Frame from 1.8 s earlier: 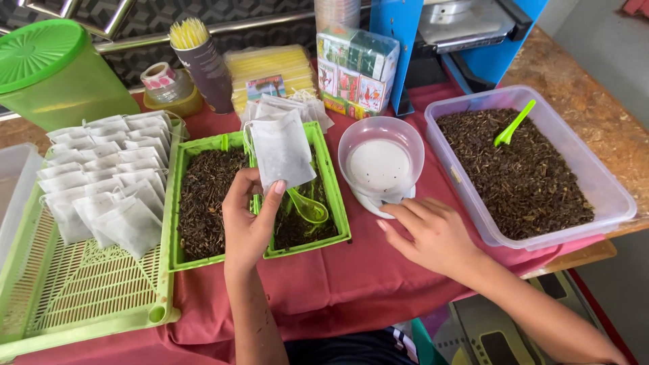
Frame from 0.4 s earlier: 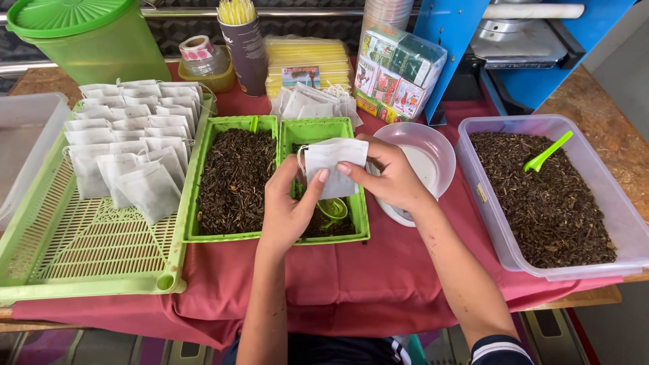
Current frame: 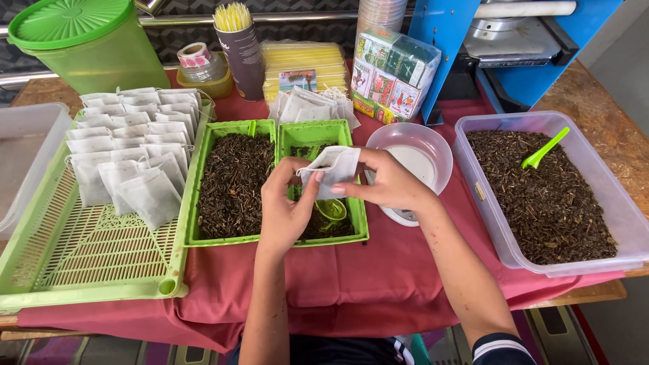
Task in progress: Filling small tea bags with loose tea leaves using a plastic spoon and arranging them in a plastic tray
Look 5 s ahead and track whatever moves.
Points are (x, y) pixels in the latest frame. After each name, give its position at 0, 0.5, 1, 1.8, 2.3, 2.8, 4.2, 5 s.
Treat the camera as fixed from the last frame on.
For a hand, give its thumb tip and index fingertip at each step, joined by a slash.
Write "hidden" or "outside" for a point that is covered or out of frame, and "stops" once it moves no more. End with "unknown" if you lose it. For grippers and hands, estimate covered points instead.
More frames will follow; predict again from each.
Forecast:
white tea bag with leaves: (333, 171) (331, 167) (337, 188) (339, 195) (334, 194) (334, 195) (333, 160) (400, 148)
left hand: (317, 171)/(316, 174) (333, 183)/(326, 177) (328, 193)/(326, 172) (327, 195)/(329, 174) (325, 195)/(326, 174) (336, 202)/(333, 178) (327, 184)/(321, 174) (398, 136)/(387, 134)
right hand: (335, 189)/(336, 179) (336, 177)/(333, 170) (351, 194)/(335, 169) (339, 194)/(338, 173) (338, 194)/(337, 176) (340, 189)/(344, 182) (343, 182)/(342, 169) (409, 143)/(412, 145)

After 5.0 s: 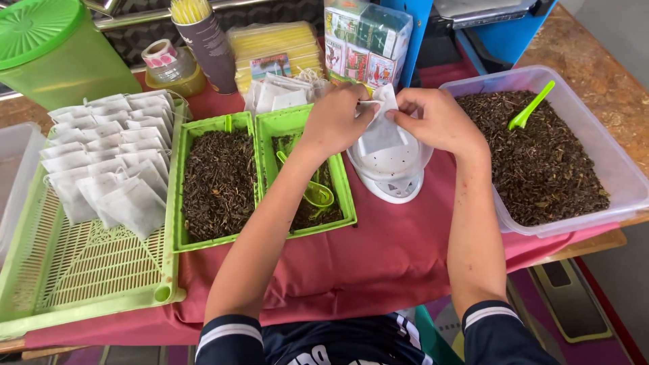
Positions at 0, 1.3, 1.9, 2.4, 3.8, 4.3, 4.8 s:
left hand: (377, 109)/(366, 108) (352, 88)/(343, 54) (349, 89)/(342, 63) (351, 94)/(343, 70) (352, 115)/(362, 101) stops
right hand: (389, 115)/(392, 117) (431, 75)/(424, 78) (422, 77)/(417, 84) (419, 78)/(414, 84) (394, 95)/(411, 117) stops

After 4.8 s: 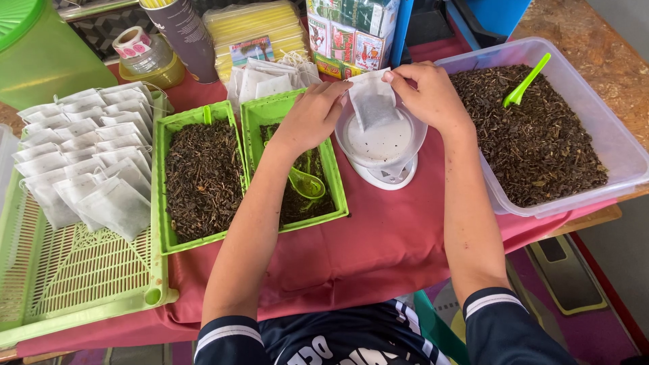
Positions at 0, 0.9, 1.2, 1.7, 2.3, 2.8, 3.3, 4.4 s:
white tea bag with leaves: (372, 98) (372, 99) (372, 99) (373, 100) (362, 100) (354, 79) (372, 58) (357, 42)
left hand: (342, 99)/(352, 87) (352, 106)/(356, 88) (350, 105)/(355, 88) (350, 105)/(356, 87) (351, 94)/(336, 57) (339, 65)/(336, 76) (371, 94)/(349, 105) (350, 78)/(331, 99)
right hand: (387, 75)/(405, 96) (386, 77)/(393, 91) (385, 77)/(391, 91) (386, 76)/(385, 82) (380, 71)/(367, 77) (358, 94)/(356, 71) (378, 70)/(377, 52) (367, 73)/(361, 80)

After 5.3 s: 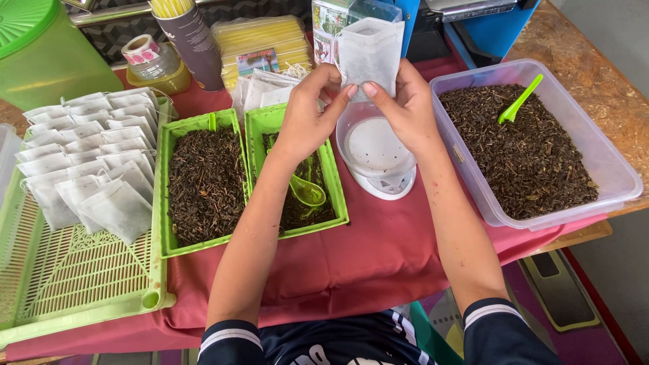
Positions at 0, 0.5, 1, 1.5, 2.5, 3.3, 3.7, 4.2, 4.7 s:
white tea bag with leaves: (369, 58) (367, 59) (363, 72) (360, 76) (62, 227) (90, 221) (89, 223) (77, 217) (77, 217)
left hand: (354, 89)/(340, 93) (351, 81)/(348, 87) (344, 82)/(345, 84) (344, 86)/(337, 91) (34, 230)/(46, 231) (77, 220)/(74, 217) (75, 224)/(66, 212) (85, 194)/(59, 175) (267, 99)/(263, 82)
right hand: (368, 85)/(372, 62) (373, 82)/(369, 67) (358, 95)/(357, 72) (368, 78)/(362, 72) (124, 203)/(118, 185) (133, 196)/(139, 188) (123, 193)/(125, 184) (161, 156)/(160, 145) (286, 175)/(284, 167)

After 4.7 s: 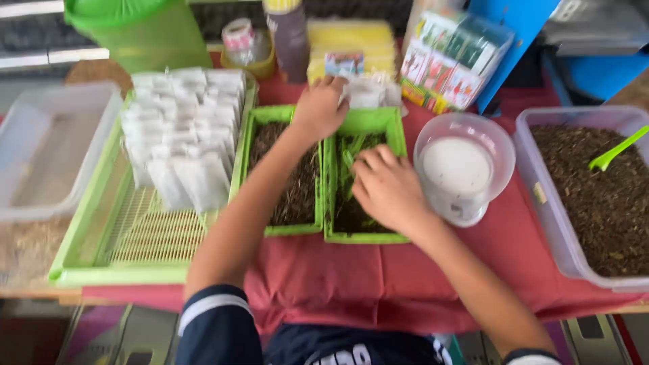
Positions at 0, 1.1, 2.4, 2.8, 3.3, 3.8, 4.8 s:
empty white drawstring tea bag: hidden (373, 122) (359, 139) (359, 147) (357, 132) (369, 135) (365, 138)
left hand: (348, 102)/(347, 85) (368, 117)/(360, 100) (368, 156)/(378, 119) (362, 154)/(373, 112) (347, 144)/(362, 106) (352, 137)/(359, 108) (358, 149)/(357, 134)
right hand: (359, 182)/(357, 173) (372, 130)/(369, 123) (366, 162)/(367, 122) (372, 151)/(373, 121) (379, 146)/(365, 148) (369, 148)/(357, 135) (363, 159)/(364, 147)

